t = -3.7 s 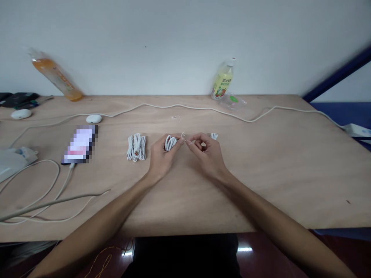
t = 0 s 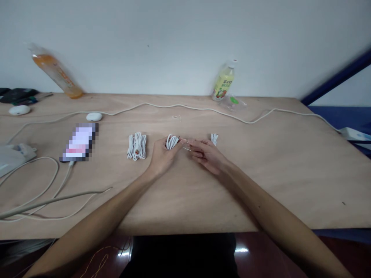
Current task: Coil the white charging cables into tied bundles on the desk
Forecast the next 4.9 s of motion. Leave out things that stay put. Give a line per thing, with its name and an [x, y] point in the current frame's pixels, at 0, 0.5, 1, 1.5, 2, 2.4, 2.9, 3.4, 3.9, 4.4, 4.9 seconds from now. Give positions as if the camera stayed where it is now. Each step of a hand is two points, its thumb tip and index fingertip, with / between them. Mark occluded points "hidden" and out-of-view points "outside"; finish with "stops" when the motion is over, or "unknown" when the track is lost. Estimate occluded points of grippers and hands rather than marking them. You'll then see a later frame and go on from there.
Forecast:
thin white twist tie: [187, 147] [187, 149] [187, 147] [187, 147] [187, 147] [187, 146] [187, 146] [190, 146] [185, 140] stops
left hand: [188, 140]/[183, 145] [185, 142]/[182, 146] [188, 141]/[181, 148] [189, 139]/[179, 148] [188, 139]/[181, 146] [188, 139]/[182, 147] [185, 139]/[176, 150] [187, 141]/[179, 149] [183, 139]/[181, 142] [187, 137]/[181, 143] [189, 138]/[184, 144]
right hand: [185, 142]/[187, 148] [184, 143]/[195, 150] [185, 143]/[197, 149] [184, 144]/[189, 149] [184, 144]/[188, 148] [185, 143]/[184, 147] [184, 143]/[190, 148] [186, 142]/[195, 146] [185, 141]/[187, 142] [184, 140]/[185, 144] [186, 138]/[188, 142]

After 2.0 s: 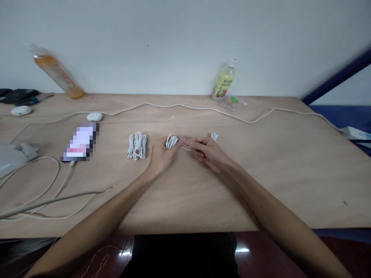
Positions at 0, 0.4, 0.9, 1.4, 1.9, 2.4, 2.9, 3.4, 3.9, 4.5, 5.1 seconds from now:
coiled white charging cable: [171, 142] [172, 142] [172, 143] [173, 143] [168, 141] [166, 141] [167, 141] [169, 142] [168, 141] [168, 148] [179, 151]
thin white twist tie: [187, 147] [187, 146] [187, 145] [189, 146] [185, 140] [185, 140] [187, 139] [187, 138] [185, 137] [190, 146] hidden
left hand: [188, 139]/[181, 146] [188, 139]/[182, 146] [185, 139]/[175, 150] [187, 141]/[179, 149] [183, 138]/[181, 142] [187, 137]/[181, 143] [189, 137]/[184, 144] [188, 139]/[184, 143] [187, 138]/[182, 144] [172, 131]/[174, 133] [180, 137]/[189, 136]
right hand: [184, 143]/[187, 148] [184, 142]/[184, 147] [184, 143]/[189, 148] [186, 141]/[195, 146] [185, 141]/[187, 142] [184, 140]/[185, 144] [186, 137]/[188, 142] [187, 137]/[189, 143] [184, 138]/[186, 141] [189, 146]/[192, 154] [184, 141]/[184, 148]

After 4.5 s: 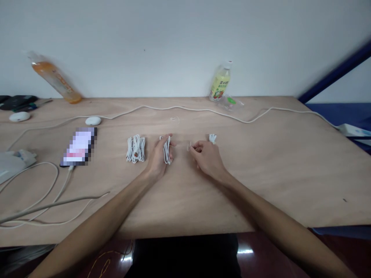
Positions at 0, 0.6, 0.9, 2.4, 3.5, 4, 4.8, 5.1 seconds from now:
coiled white charging cable: [167, 150] [178, 153] [179, 153] [182, 150] [187, 143] [185, 146] stops
left hand: [170, 133]/[173, 135] [179, 139]/[187, 137] [186, 140]/[190, 141] [183, 134]/[189, 132] [182, 136]/[181, 143] [186, 137]/[183, 140] [187, 140]/[184, 138] [188, 141]/[183, 140]
right hand: [188, 147]/[191, 155] [183, 142]/[182, 150] [181, 141]/[184, 150] [182, 140]/[183, 149] [188, 134]/[186, 143] stops

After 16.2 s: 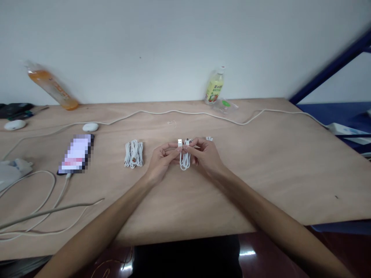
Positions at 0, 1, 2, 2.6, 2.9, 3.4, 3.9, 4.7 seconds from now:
coiled white charging cable: [185, 156] [184, 157] [184, 157] [185, 157] [184, 156] [184, 156] [179, 151] [180, 154]

